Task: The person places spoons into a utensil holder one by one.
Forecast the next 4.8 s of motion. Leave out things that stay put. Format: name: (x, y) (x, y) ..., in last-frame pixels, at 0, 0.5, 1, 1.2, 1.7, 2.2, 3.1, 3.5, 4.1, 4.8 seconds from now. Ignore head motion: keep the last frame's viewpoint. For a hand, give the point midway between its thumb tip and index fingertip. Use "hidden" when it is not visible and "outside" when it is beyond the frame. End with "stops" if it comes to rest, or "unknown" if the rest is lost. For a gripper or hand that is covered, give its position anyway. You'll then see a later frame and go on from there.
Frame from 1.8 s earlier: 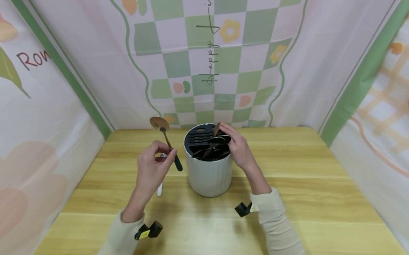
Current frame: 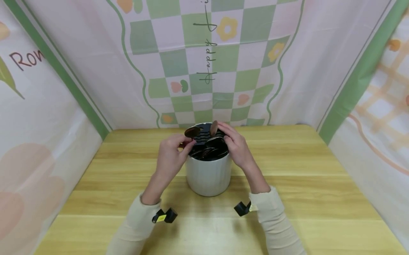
silver spoon with white handle: (158, 185) (158, 185) (158, 185) (158, 185) (158, 185) (158, 185) (158, 176) (156, 177) (156, 177) (157, 166)
left hand: (203, 143) (203, 147) (187, 150) (181, 154) (172, 161) (166, 167) (168, 179) (168, 181) (169, 183) (171, 171)

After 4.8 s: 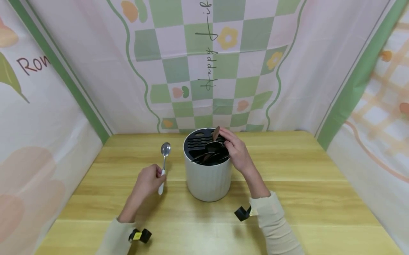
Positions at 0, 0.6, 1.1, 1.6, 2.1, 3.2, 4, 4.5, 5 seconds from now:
silver spoon with white handle: (164, 167) (168, 155) (168, 147) (165, 139) (169, 135) (192, 134) (192, 140) (194, 143) hidden
left hand: (172, 176) (178, 166) (180, 160) (181, 153) (184, 146) (201, 143) (202, 146) (203, 149) unknown

